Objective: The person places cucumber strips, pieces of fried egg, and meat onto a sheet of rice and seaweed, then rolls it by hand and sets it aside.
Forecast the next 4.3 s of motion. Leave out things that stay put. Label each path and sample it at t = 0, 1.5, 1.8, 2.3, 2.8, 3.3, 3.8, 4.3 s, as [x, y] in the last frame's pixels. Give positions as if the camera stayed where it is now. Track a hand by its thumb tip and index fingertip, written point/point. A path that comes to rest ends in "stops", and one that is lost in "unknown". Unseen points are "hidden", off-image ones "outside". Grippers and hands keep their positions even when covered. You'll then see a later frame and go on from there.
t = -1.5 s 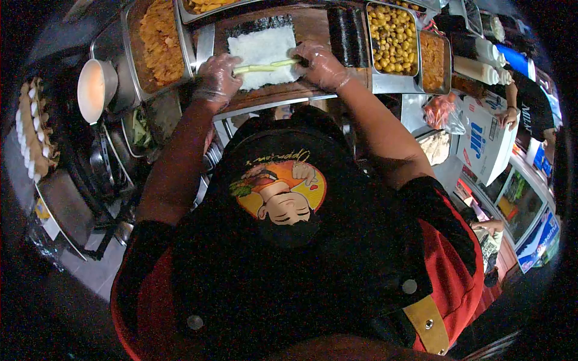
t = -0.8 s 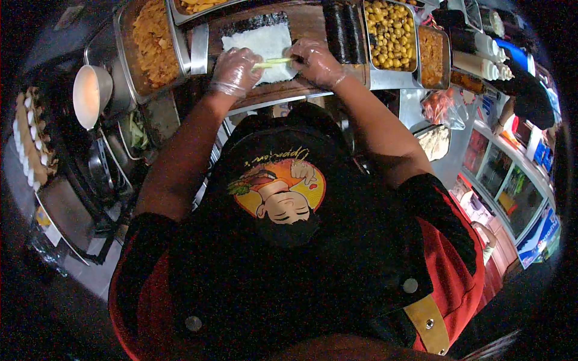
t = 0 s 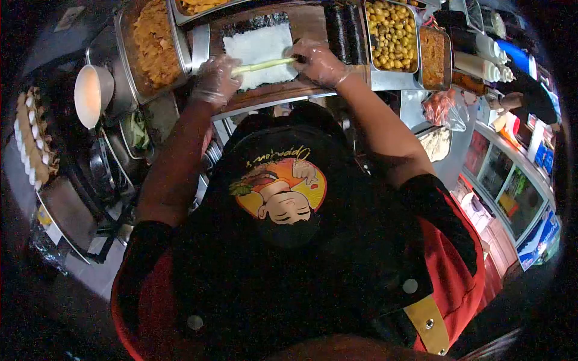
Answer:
triangular fried egg piece: hidden hidden outside outside [251, 56] [238, 66] [236, 63] [241, 64]
left hand: [239, 73]/[239, 62] outside outside outside [240, 57]/[237, 57] [229, 73]/[226, 68] [232, 67]/[228, 60] outside
right hand: [293, 61]/[287, 50] [359, 59]/[357, 51] [365, 58]/[364, 51] [295, 1]/[278, 13] [257, 51]/[257, 46] [250, 62]/[246, 51] [252, 58]/[250, 47] [285, 53]/[284, 44]

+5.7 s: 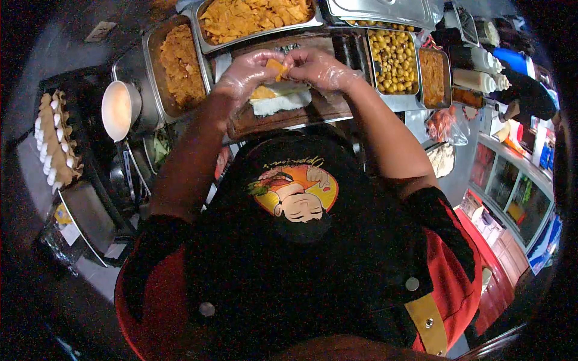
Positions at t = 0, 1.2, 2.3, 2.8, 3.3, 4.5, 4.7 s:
small fried egg piece: [276, 68] [276, 91] [283, 86] stops
small fried egg piece: hidden hidden hidden hidden hidden [291, 56] [290, 74]
left hand: [279, 67]/[283, 58] [266, 94]/[265, 88] [215, 9]/[203, 3] [215, 12]/[211, 6] [206, 21]/[206, 12] [287, 56]/[286, 53] [283, 73]/[285, 71]
right hand: [286, 73]/[287, 71] [285, 81]/[287, 70] [316, 87]/[319, 82] [316, 87]/[317, 83] [311, 87]/[313, 83] [296, 59]/[297, 59] [295, 76]/[298, 74]

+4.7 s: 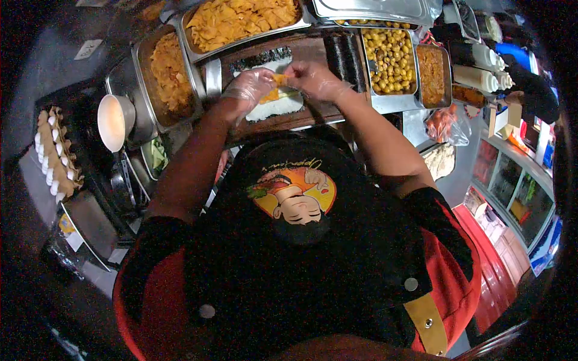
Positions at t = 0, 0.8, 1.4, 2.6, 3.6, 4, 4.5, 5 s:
small fried egg piece: [279, 79] [276, 94] stops
broad fried egg piece: hidden hidden hidden hidden [198, 11] [265, 34] [287, 71] [281, 76]
left hand: [272, 77]/[274, 75] [273, 96]/[270, 85] [276, 97]/[274, 84] [194, 14]/[191, 11] [197, 16]/[190, 13] [255, 33]/[254, 30] [281, 68]/[280, 63] [282, 75]/[285, 73]
right hand: [285, 81]/[288, 78] [288, 98]/[283, 85] [287, 89]/[286, 82] [308, 82]/[312, 82] [309, 78]/[309, 78] [276, 53]/[276, 43] [291, 75]/[295, 76] [289, 81]/[290, 76]

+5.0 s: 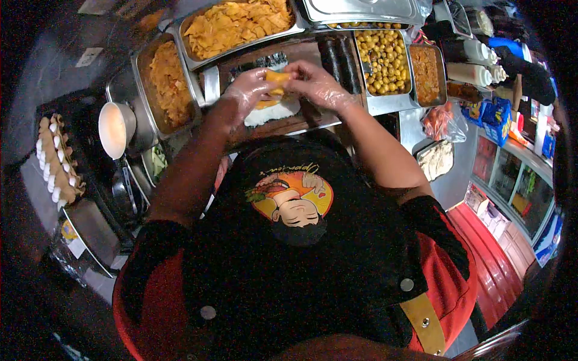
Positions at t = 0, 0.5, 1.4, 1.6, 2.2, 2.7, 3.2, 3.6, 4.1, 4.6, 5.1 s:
broad fried egg piece: [277, 79] [283, 92] [281, 95] [279, 96] [283, 94] [288, 93] stops
left hand: [278, 79]/[281, 78] [279, 93]/[281, 85] [277, 98]/[275, 90] [274, 97]/[272, 91] [270, 104]/[263, 90] [274, 105]/[270, 92] [209, 124]/[207, 118] [189, 131]/[188, 124] [138, 107]/[135, 95] [178, 64]/[171, 47] [167, 64]/[165, 50]
right hand: [285, 85]/[286, 80] [287, 94]/[293, 92] [292, 97]/[288, 88] [288, 96]/[283, 89] [296, 93]/[295, 82] [298, 103]/[299, 92] [216, 224]/[200, 221] [170, 315]/[158, 320] [214, 168]/[214, 156] [315, 136]/[318, 123] [323, 128]/[328, 121]

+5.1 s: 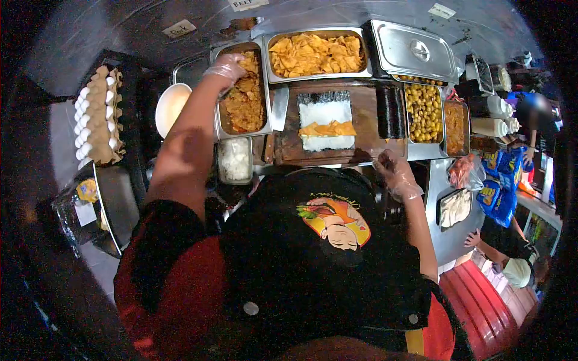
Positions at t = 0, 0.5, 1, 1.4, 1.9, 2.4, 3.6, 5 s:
clump of orange-brown meat: [244, 70] [228, 65] [232, 71] [325, 105] [323, 117] [321, 122] stops
left hand: [244, 71]/[243, 58] [221, 67]/[217, 53] [227, 76]/[223, 63] [323, 109]/[321, 94] [309, 119]/[312, 111] [320, 120]/[312, 114] [310, 127]/[309, 110] [302, 125]/[301, 115]
right hand: [377, 161]/[380, 157] [376, 159]/[378, 152] [379, 165]/[383, 162] [378, 158]/[381, 152] [346, 125]/[346, 114] [335, 122]/[330, 112] [328, 102]/[326, 97] [343, 113]/[341, 106]

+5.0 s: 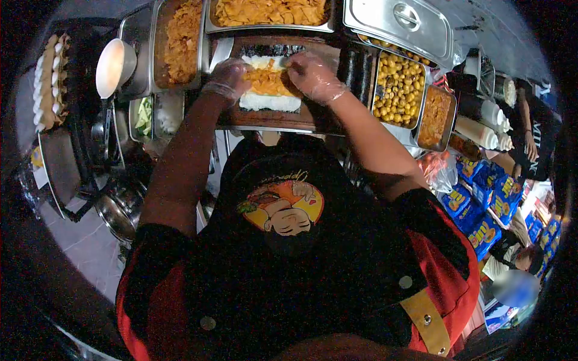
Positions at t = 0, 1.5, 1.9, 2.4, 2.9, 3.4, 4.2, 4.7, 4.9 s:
clump of orange-brown meat: [266, 78] [259, 70] [260, 73] [258, 76] [259, 78] [256, 78] [265, 77] [278, 80] [278, 77]
left hand: [248, 79]/[250, 67] [253, 70]/[251, 68] [251, 74]/[249, 69] [246, 80]/[246, 73] [255, 83]/[257, 73] [253, 82]/[254, 69] [250, 79]/[253, 66] [268, 78]/[275, 67] [266, 75]/[272, 64]
right hand: [289, 71]/[290, 63] [254, 78]/[257, 69] [266, 81]/[264, 71] [266, 85]/[265, 73] [264, 81]/[264, 73] [268, 80]/[265, 72] [288, 70]/[282, 59] [293, 81]/[286, 67] [296, 82]/[290, 66]

